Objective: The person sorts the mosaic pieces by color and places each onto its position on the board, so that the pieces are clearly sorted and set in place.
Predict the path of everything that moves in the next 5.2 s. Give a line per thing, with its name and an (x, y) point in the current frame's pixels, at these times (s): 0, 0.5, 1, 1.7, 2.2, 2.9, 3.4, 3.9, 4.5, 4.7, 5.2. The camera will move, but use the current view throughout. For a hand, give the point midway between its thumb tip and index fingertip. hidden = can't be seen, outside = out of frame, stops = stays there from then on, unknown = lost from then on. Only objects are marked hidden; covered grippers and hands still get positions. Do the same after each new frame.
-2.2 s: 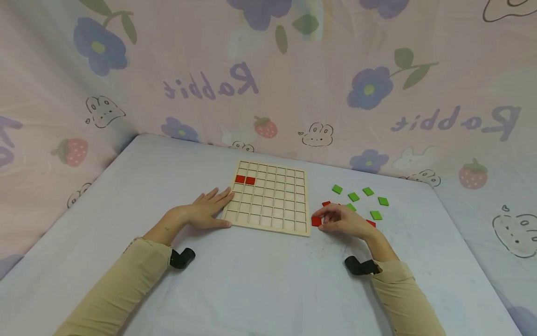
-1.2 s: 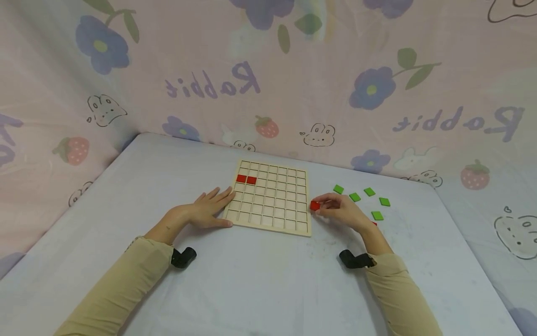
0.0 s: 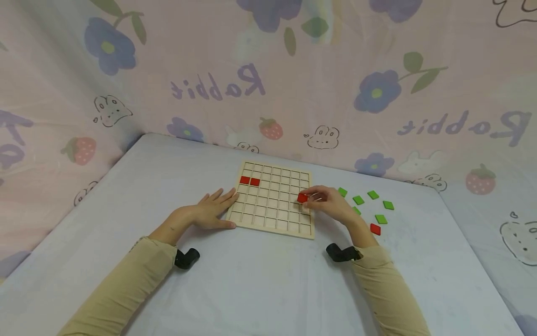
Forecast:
red square tile: (302, 198) (295, 191) (288, 186) (278, 183) (273, 180) (266, 181) stops
right hand: (306, 200) (298, 193) (291, 188) (281, 184) (274, 183) (268, 182) (267, 184) (266, 184) (269, 185) (273, 185) (281, 185)

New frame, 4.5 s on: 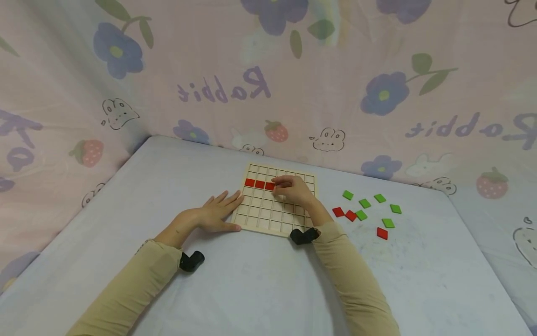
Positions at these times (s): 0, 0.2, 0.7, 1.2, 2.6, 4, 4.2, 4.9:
right hand: (274, 187) (278, 187) (286, 187) (295, 189) (320, 197) (341, 208) (341, 209) (341, 213)

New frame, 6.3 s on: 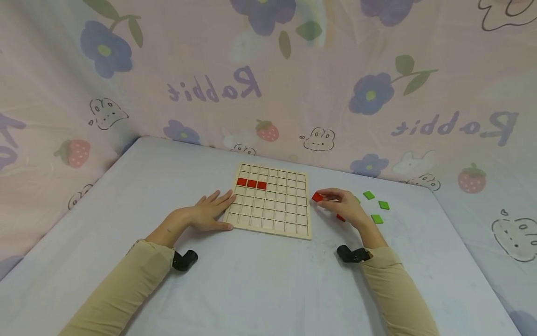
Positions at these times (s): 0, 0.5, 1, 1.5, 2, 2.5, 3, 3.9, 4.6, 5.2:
red square tile: (317, 198) (310, 194) (300, 192) (294, 189) (286, 188) (281, 186) (275, 185) stops
right hand: (321, 199) (313, 196) (305, 193) (297, 191) (289, 188) (284, 187) (277, 186) (274, 187) (275, 188) (279, 187)

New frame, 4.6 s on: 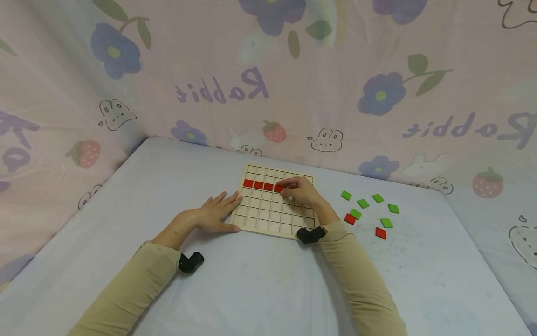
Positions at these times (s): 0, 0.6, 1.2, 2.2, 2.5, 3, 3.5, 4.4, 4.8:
right hand: (281, 189) (286, 189) (294, 190) (310, 196) (316, 197) (326, 199) (335, 202) (348, 208) (352, 211)

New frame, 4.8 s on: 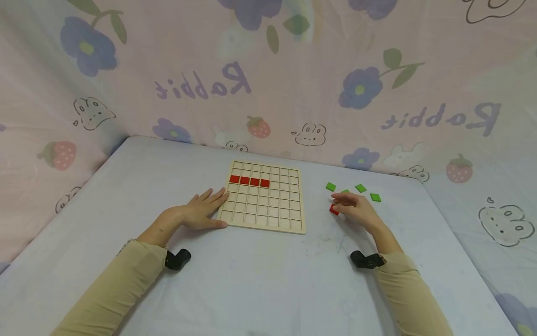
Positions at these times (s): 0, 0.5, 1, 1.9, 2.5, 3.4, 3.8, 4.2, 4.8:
red square tile: (334, 210) (334, 209) (335, 209) (334, 208) (330, 204) (318, 201) (311, 198) (305, 193) (298, 190)
right hand: (336, 203) (339, 205) (337, 209) (337, 210) (333, 205) (322, 200) (315, 197) (309, 195) (302, 191)

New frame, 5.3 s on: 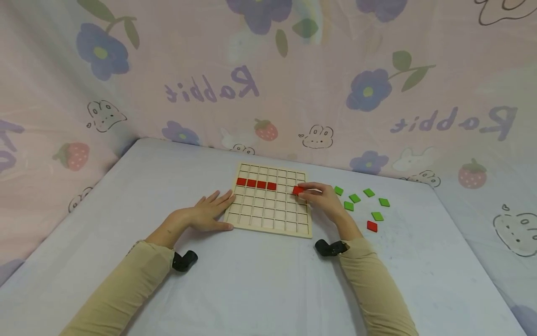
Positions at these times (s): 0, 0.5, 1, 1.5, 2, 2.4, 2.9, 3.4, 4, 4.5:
red square tile: (298, 190) (290, 188) (285, 187) stops
right hand: (302, 190) (294, 188) (288, 186) (285, 186) (285, 186) (286, 186) (289, 185) (294, 188) (302, 191) (310, 194)

